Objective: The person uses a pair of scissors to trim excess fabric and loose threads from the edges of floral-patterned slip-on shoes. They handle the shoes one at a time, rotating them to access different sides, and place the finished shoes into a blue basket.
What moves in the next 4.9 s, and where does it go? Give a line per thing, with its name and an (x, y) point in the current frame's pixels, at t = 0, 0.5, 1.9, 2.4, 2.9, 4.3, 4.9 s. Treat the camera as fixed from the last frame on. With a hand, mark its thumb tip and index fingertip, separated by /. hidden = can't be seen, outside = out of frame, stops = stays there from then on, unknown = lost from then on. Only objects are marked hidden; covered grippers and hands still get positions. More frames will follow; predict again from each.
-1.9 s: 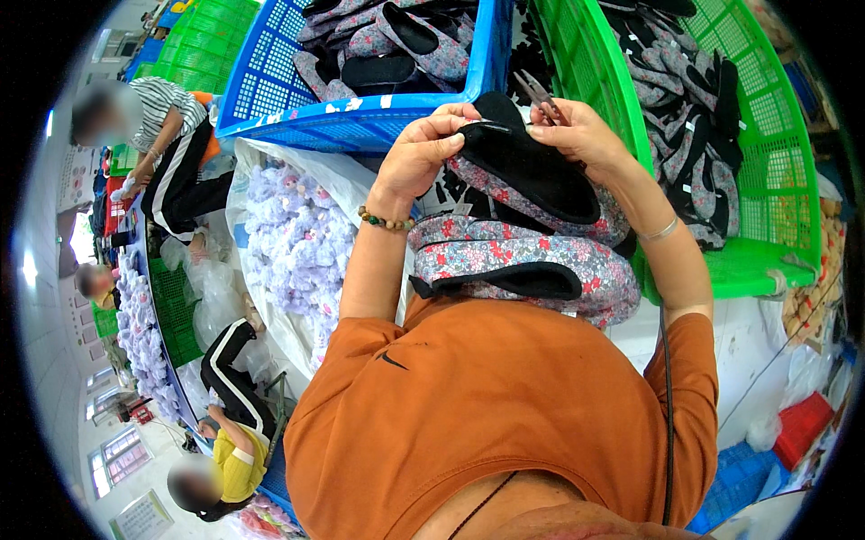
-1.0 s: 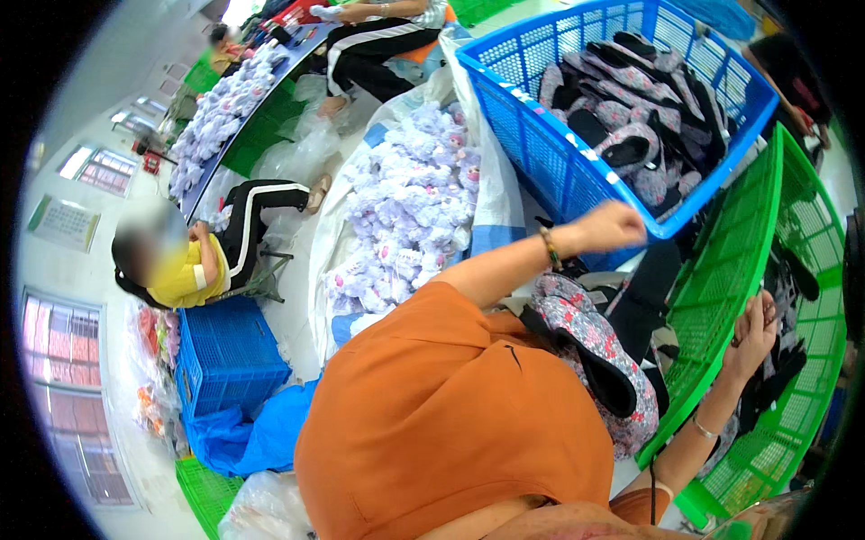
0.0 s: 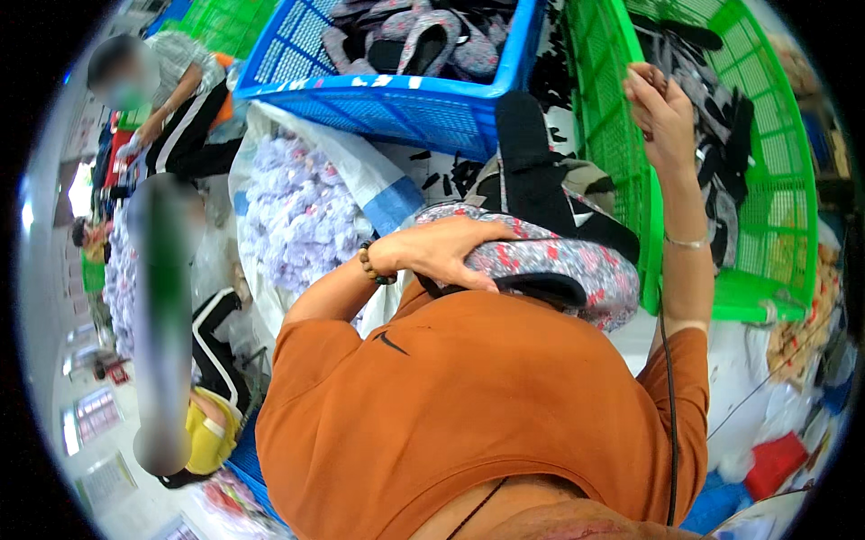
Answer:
small thread scissors: (638, 89) (629, 75) (556, 159) (599, 148) (549, 142) (535, 164) (559, 211)
floral slip-on shoe: (530, 263) (503, 131) (565, 152) (553, 177) (512, 194) (501, 202) (496, 201)
left hand: (496, 288)/(518, 238) (439, 167)/(456, 131) (511, 166)/(545, 136) (545, 199)/(539, 174) (489, 161)/(498, 156) (494, 172)/(506, 164) (495, 174)/(507, 166)
right hand: (636, 76)/(627, 69) (612, 89)/(601, 84) (555, 168)/(550, 156) (565, 164)/(576, 154) (552, 161)/(566, 143) (548, 183)/(576, 168) (560, 226)/(581, 204)

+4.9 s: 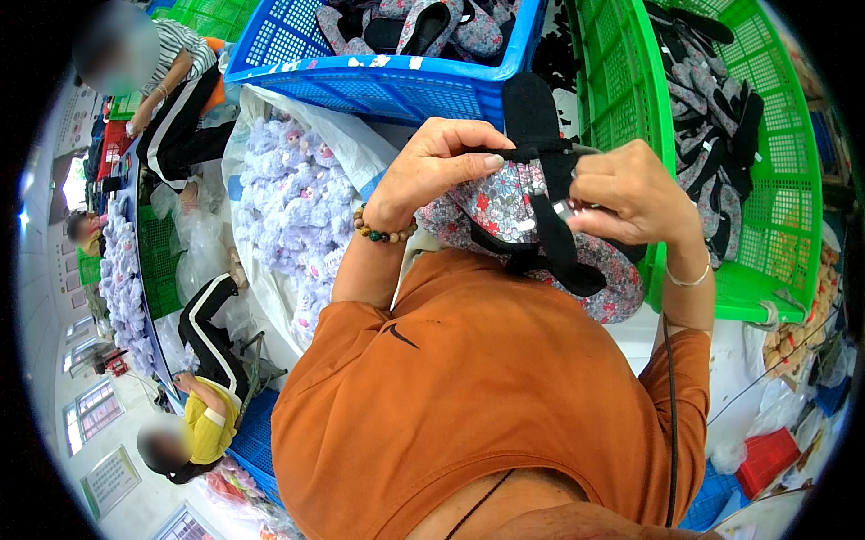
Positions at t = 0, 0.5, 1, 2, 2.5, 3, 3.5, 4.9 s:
small thread scissors: (570, 207) (557, 152) (551, 155) (587, 112) (572, 123) (554, 120) (549, 152) (555, 142)
floral slip-on shoe: (506, 200) (499, 198) (499, 200) (501, 194) (531, 176) (537, 179) (495, 155) (486, 144)
left hand: (501, 165)/(514, 155) (494, 152)/(508, 145) (503, 153)/(517, 151) (501, 143)/(518, 137) (522, 135)/(533, 125) (540, 179)/(534, 156) (499, 128)/(505, 122) (487, 110)/(496, 108)
right hand: (571, 223)/(593, 200) (566, 175)/(586, 151) (561, 174)/(585, 154) (577, 133)/(587, 125) (555, 149)/(564, 147) (546, 146)/(553, 145) (542, 176)/(557, 161) (541, 164)/(562, 142)

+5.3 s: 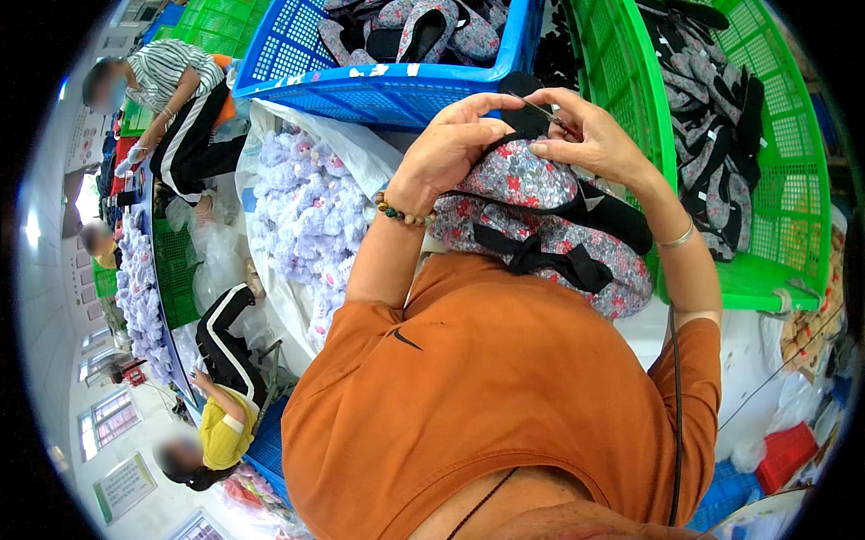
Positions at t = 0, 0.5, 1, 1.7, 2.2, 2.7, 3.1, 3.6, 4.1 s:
small thread scissors: (551, 117) (564, 127) (565, 112) (555, 137) (567, 104) (574, 89) (555, 95) (565, 97) (586, 88)
floral slip-on shoe: (518, 170) (527, 183) (527, 174) (520, 173) (519, 159) (506, 137) (518, 174) (479, 130) (455, 84)
left hand: (503, 125)/(520, 110) (489, 162)/(495, 163) (498, 177)/(507, 164) (503, 163)/(515, 139) (498, 151)/(508, 133) (483, 115)/(500, 98) (485, 235)/(498, 224) (497, 177)/(506, 119) (476, 134)/(461, 85)
right hand: (534, 151)/(531, 117) (556, 162)/(568, 153) (552, 141)/(562, 134) (557, 156)/(591, 137) (559, 130)/(595, 120) (566, 132)/(572, 98) (565, 98)/(546, 119) (540, 154)/(532, 94) (555, 111)/(555, 105)

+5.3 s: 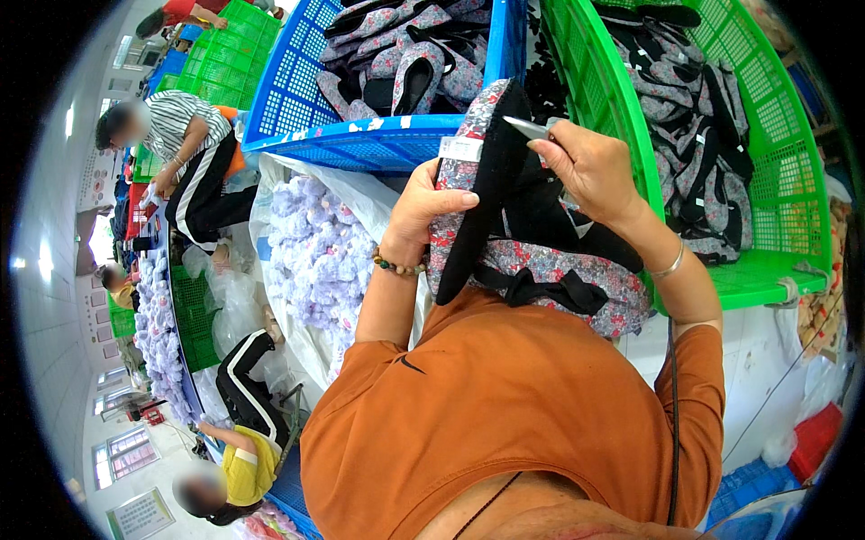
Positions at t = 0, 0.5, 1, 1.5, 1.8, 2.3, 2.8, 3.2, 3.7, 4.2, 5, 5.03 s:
small thread scissors: (538, 130) (543, 129) (529, 147) (556, 132) (524, 157) (530, 173) (536, 146) (532, 155) (526, 156) (529, 146) (523, 155) (526, 159)
floral slip-on shoe: (476, 186) (453, 184) (446, 194) (483, 169) (515, 209) (527, 204) (541, 198) (542, 212) (546, 243) (543, 229) stops
left hand: (475, 198)/(478, 163) (397, 168)/(452, 135) (397, 173)/(449, 139) (497, 199)/(491, 189) (531, 247)/(536, 243) (543, 243)/(541, 243) (482, 159)/(467, 151) (472, 180)/(475, 177) (462, 205)/(480, 196) (465, 179)/(469, 177) (466, 194)/(472, 184) (466, 194)/(472, 185)
right hand: (531, 150)/(557, 150) (536, 141)/(556, 140) (529, 169)/(541, 156) (535, 149)/(549, 134) (529, 179)/(533, 148) (543, 177)/(529, 157) (547, 155)/(550, 145) (537, 173)/(538, 156) (525, 183)/(533, 185) (527, 173)/(531, 174) (525, 188)/(534, 184) (526, 190)/(535, 184)

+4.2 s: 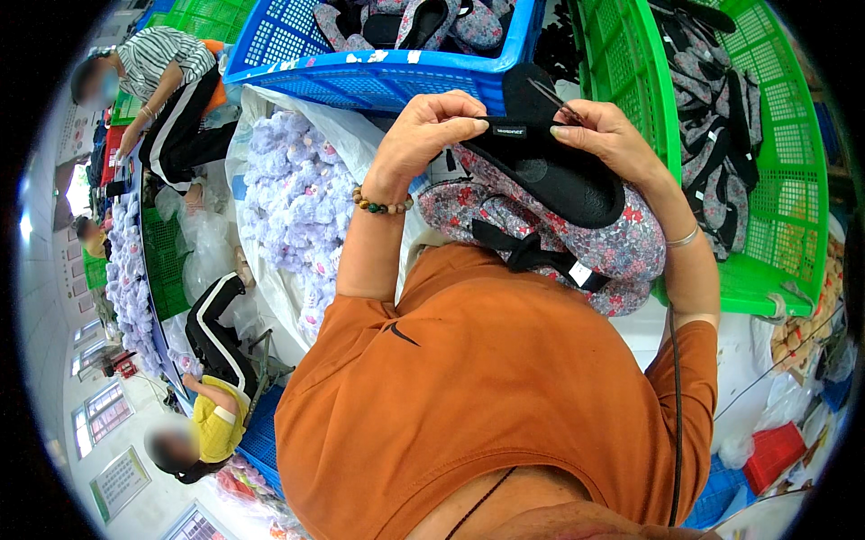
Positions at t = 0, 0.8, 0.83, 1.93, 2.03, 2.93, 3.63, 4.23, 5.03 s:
small thread scissors: (558, 104) (552, 112) (555, 118) (531, 138) (534, 137) (643, 49) (649, 48) (610, 60) (598, 91)
floral slip-on shoe: (561, 196) (560, 202) (560, 203) (557, 206) (557, 206) (489, 74) hidden hidden hidden
floral slip-on shoe with loose black binding: (527, 251) (527, 251) (527, 251) (527, 251) (527, 251) (527, 251) (527, 251) (534, 229) (541, 255)
left hand: (482, 127)/(486, 126) (482, 144)/(489, 134) (481, 144)/(489, 135) (486, 141)/(495, 137) (488, 140)/(495, 136) (501, 89)/(486, 43) (530, 155)/(513, 134) (461, 205)/(477, 174) (467, 213)/(489, 201)
right hand: (553, 132)/(554, 134) (549, 149)/(558, 146) (550, 151)/(559, 147) (538, 154)/(569, 143) (539, 150)/(572, 141) (638, 64)/(651, 77) (646, 64)/(655, 70) (610, 76)/(619, 96) (581, 99)/(599, 116)

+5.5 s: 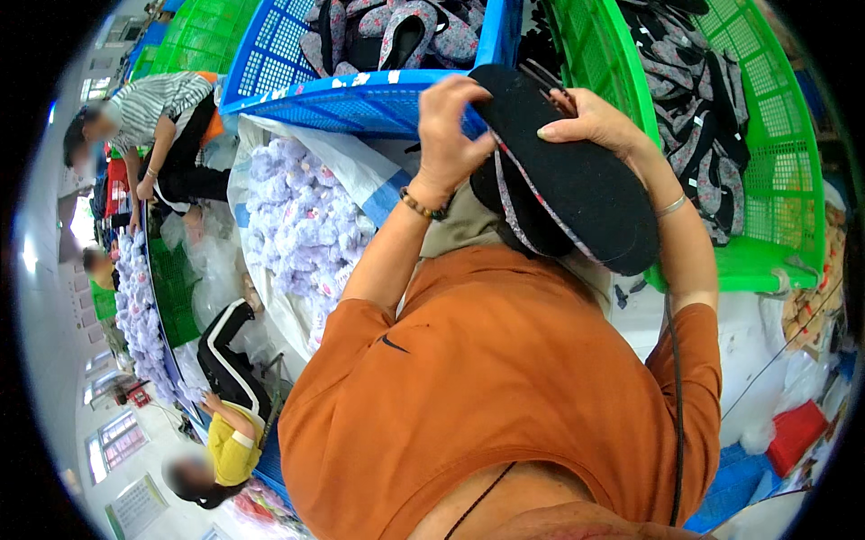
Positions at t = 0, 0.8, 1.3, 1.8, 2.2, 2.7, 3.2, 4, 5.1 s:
small thread scissors: (547, 84) (553, 119) (556, 120) (552, 114) (593, 74) (650, 55) (631, 67) (605, 79) (577, 85)
floral slip-on shoe with loose black binding: (568, 165) (541, 161) (539, 157) (542, 158) (563, 115) (614, 80) (583, 73) (508, 100) (493, 145)
floral slip-on shoe: (469, 217) (449, 231) (444, 240) (431, 245) (424, 173) (531, 223) (526, 244) stops
left hand: (485, 120)/(472, 96) (443, 247)/(427, 238) (419, 258)/(415, 255) (412, 250)/(411, 248) (363, 222)/(364, 225) (435, 227)/(438, 223) (497, 174)/(505, 122) (457, 135)/(461, 99) (488, 143)/(493, 135)
right hand: (539, 137)/(533, 115) (532, 156)/(537, 126) (533, 155)/(535, 125) (537, 153)/(534, 128) (562, 93)/(565, 82) (615, 72)/(613, 54) (583, 86)/(597, 49) (567, 98)/(557, 69) (548, 106)/(549, 108)

